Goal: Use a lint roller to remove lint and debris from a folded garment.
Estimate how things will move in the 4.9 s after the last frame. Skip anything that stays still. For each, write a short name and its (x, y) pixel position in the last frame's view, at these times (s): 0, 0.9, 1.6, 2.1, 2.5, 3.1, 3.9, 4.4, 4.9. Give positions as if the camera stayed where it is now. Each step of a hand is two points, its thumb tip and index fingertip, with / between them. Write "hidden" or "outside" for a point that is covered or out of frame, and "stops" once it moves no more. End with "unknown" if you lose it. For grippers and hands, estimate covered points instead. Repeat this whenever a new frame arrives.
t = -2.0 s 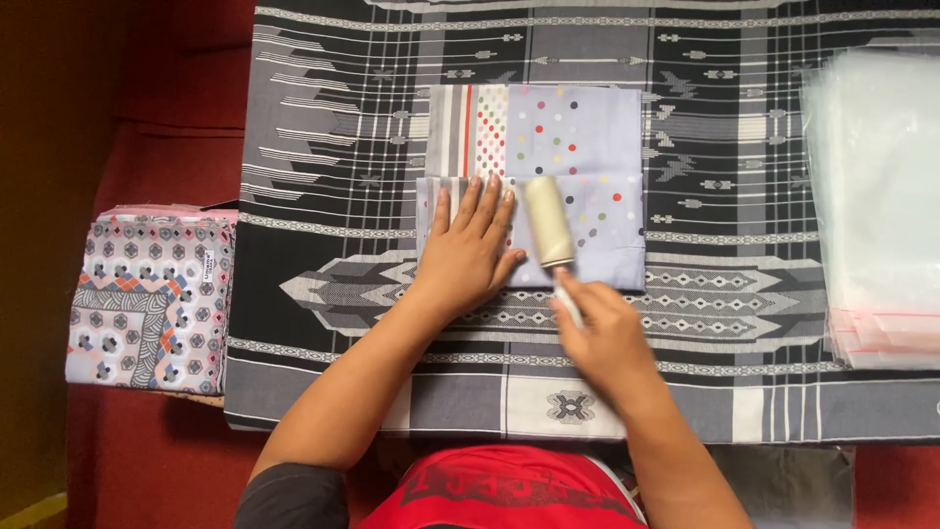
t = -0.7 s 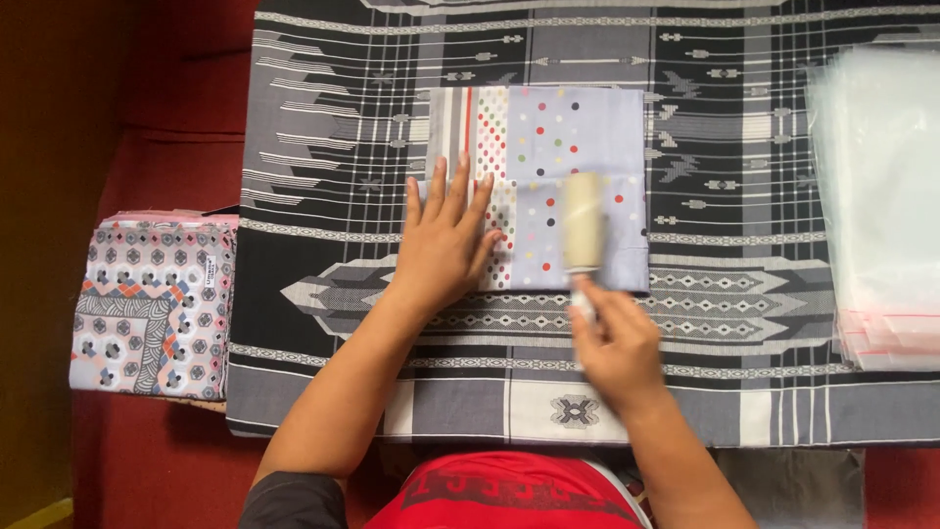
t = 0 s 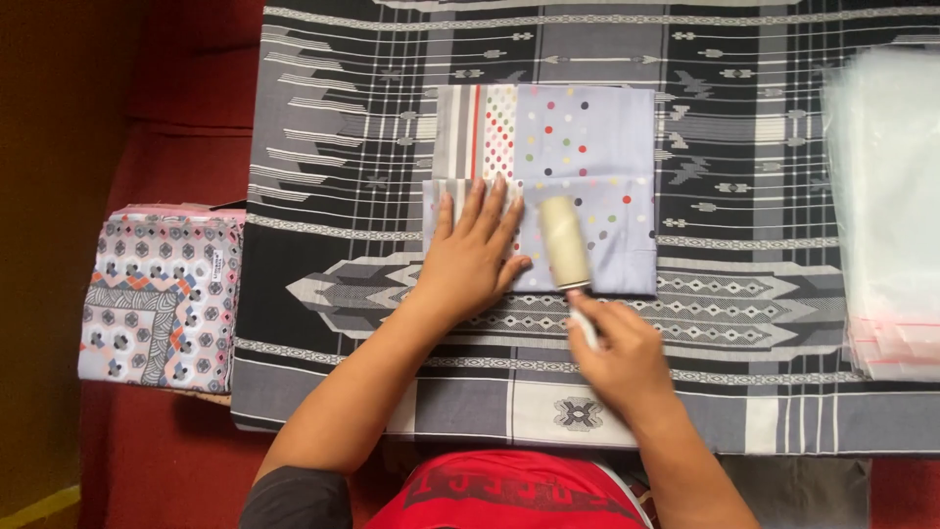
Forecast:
cream lint roller with white handle: (567, 254) (568, 256) (636, 242) (648, 242) (632, 268) (653, 272) (571, 243) (559, 234) (578, 232)
left hand: (530, 260)/(520, 200) (543, 259)/(544, 203) (526, 254)/(520, 200) (521, 251)/(514, 195) (532, 261)/(523, 206) (530, 254)/(525, 201) (535, 243)/(530, 194) (528, 236)/(520, 185) (535, 245)/(525, 194)
right hand: (572, 326)/(568, 301) (569, 327)/(566, 308) (620, 309)/(628, 292) (630, 309)/(638, 289) (623, 339)/(623, 320) (640, 340)/(646, 324) (573, 312)/(571, 291) (567, 301)/(569, 286) (579, 301)/(584, 287)

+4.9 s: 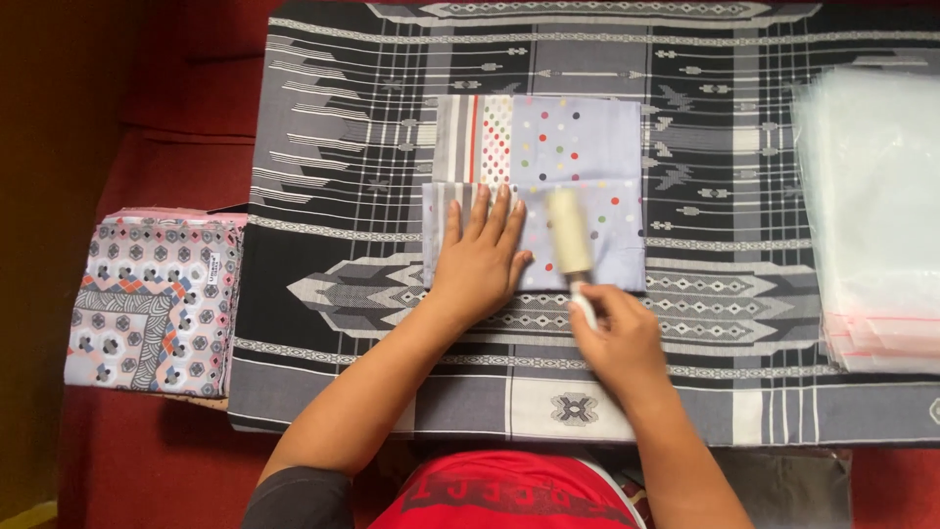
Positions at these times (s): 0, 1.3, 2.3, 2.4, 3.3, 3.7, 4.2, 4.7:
cream lint roller with white handle: (571, 241) (529, 264) (509, 248) (511, 244) (508, 215) (499, 205) (511, 214) (561, 208)
left hand: (530, 253)/(520, 205) (444, 193)/(460, 161) (388, 176)/(435, 144) (393, 175)/(437, 144) (394, 181)/(421, 141) (394, 180)/(417, 139) (480, 214)/(457, 156) (491, 229)/(488, 186)
right hand: (573, 307)/(577, 294) (532, 334)/(537, 323) (513, 324)/(517, 309) (510, 317)/(515, 301) (508, 286)/(511, 270) (504, 280)/(507, 259) (525, 276)/(526, 264) (577, 273)/(579, 259)

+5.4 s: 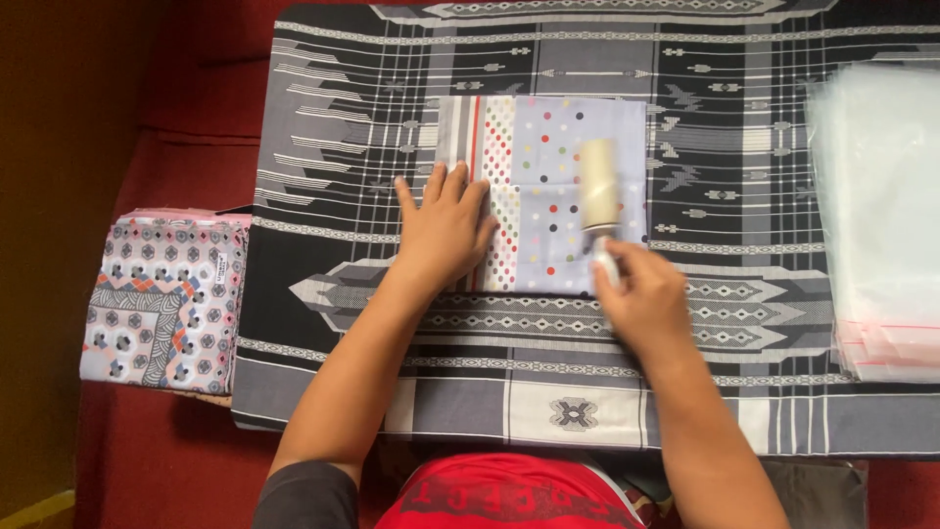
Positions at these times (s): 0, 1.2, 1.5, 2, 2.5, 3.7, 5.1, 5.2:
cream lint roller with white handle: (599, 195) (600, 203) (562, 213) (553, 220) (556, 224) (613, 206) (629, 191) (589, 196)
left hand: (494, 224)/(485, 188) (528, 223)/(508, 172) (530, 218)/(510, 156) (527, 224)/(507, 163) (527, 223)/(507, 165) (527, 223)/(509, 173) stops
right hand: (597, 266)/(605, 250) (601, 265)/(608, 254) (573, 277)/(575, 262) (566, 281)/(565, 268) (569, 282)/(568, 268) (614, 269)/(619, 254) (625, 262)/(631, 241) (592, 268)/(595, 247)

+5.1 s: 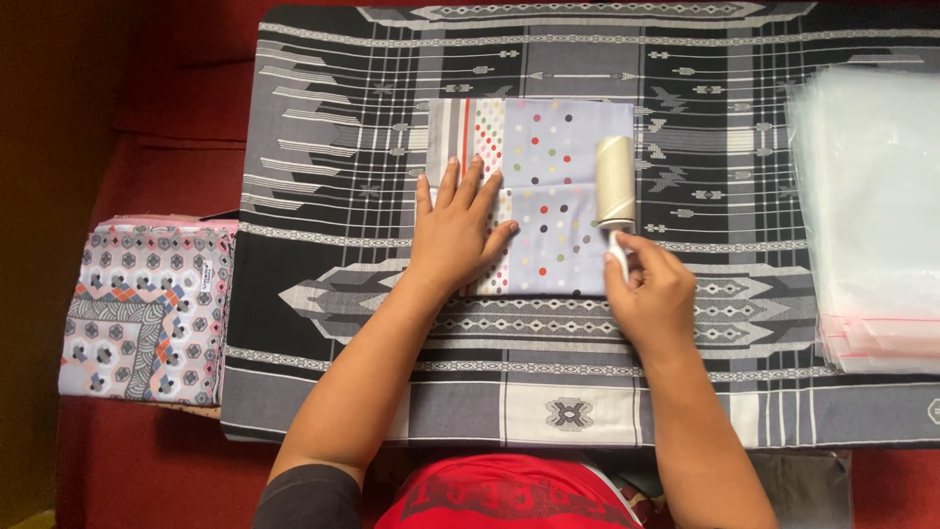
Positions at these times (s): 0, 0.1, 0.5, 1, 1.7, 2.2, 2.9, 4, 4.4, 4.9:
cream lint roller with white handle: (614, 191) (576, 197) (608, 188) (433, 241) (512, 239) (524, 282) (546, 279) (508, 233) (503, 238) (502, 196)
folded lavender polka-dot cloth with stripes: (527, 195) (527, 195) (527, 195) (527, 195) (527, 195) (521, 197) (525, 257) stops
left hand: (514, 222)/(497, 175) (515, 223)/(496, 177) (511, 224)/(494, 174) (326, 155)/(363, 122) (459, 218)/(448, 217) (445, 287)/(441, 283) (479, 362)/(467, 355) (580, 380)/(584, 358) stops
right hand: (612, 261)/(618, 240) (580, 267)/(583, 247) (608, 258)/(614, 242) (463, 301)/(456, 284) (563, 280)/(558, 255) (586, 295)/(582, 288) (602, 297)/(594, 283) (560, 241)/(561, 226) (555, 243)/(555, 232) (560, 220)/(557, 208)

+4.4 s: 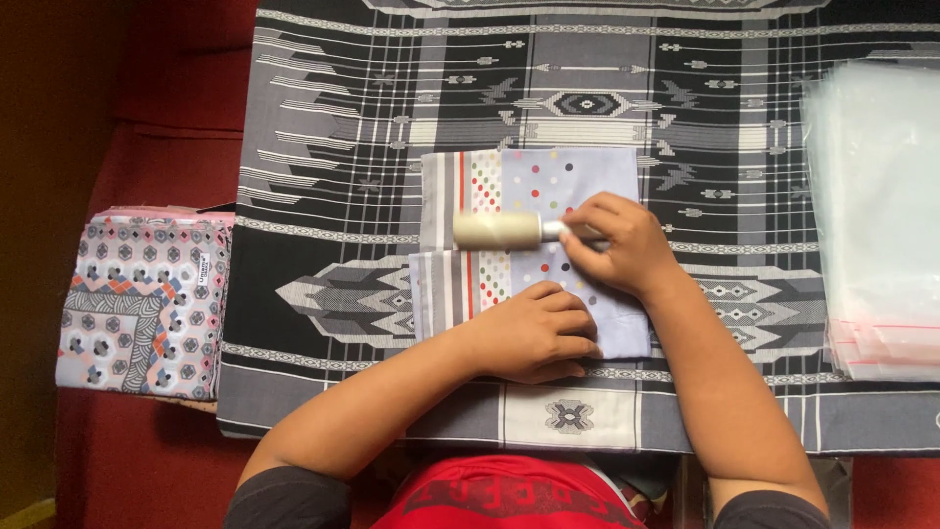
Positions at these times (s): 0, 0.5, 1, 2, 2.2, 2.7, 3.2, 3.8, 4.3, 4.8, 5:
cream lint roller with white handle: (510, 229) (510, 186) (501, 216) (500, 205) (507, 200) (507, 186) (506, 194) (508, 187) (511, 189) (510, 191) (506, 207)
right hand: (564, 236)/(564, 224) (569, 212)/(566, 200) (558, 226)/(555, 218) (561, 218)/(557, 206) (569, 217)/(563, 204) (567, 212)/(562, 200) (568, 215)/(563, 202) (567, 211)/(561, 201) (570, 213)/(565, 201) (570, 216)/(565, 203) (566, 222)/(561, 208)

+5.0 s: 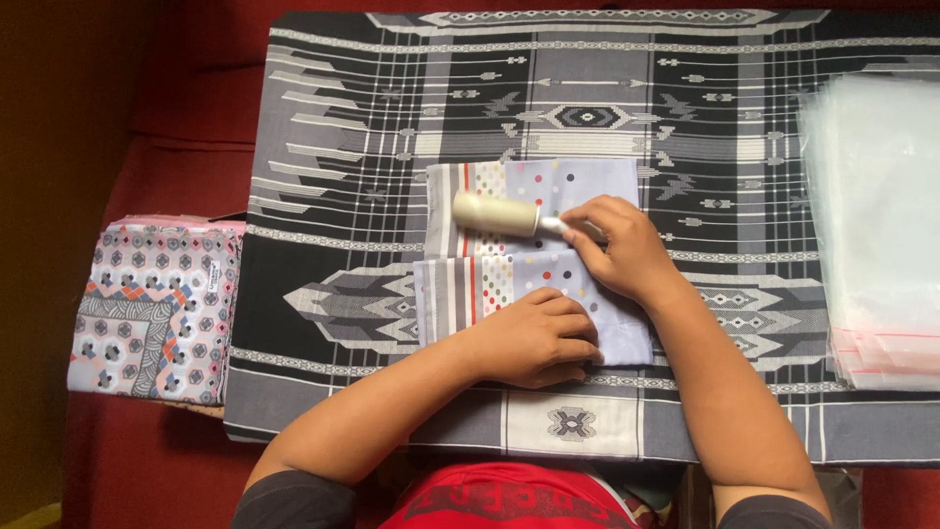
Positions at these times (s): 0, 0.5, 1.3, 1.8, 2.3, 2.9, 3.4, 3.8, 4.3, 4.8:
cream lint roller with white handle: (507, 216) (514, 201) (518, 199) (522, 197) (532, 199) (551, 211) (557, 213) (562, 202) (563, 210) (566, 216)
right hand: (566, 231)/(562, 217) (575, 225)/(569, 212) (578, 225)/(573, 213) (581, 225)/(575, 215) (591, 226)/(587, 211) (614, 229)/(607, 215) (620, 231)/(613, 218) (624, 225)/(619, 212) (626, 231)/(619, 217) (630, 232)/(623, 219)

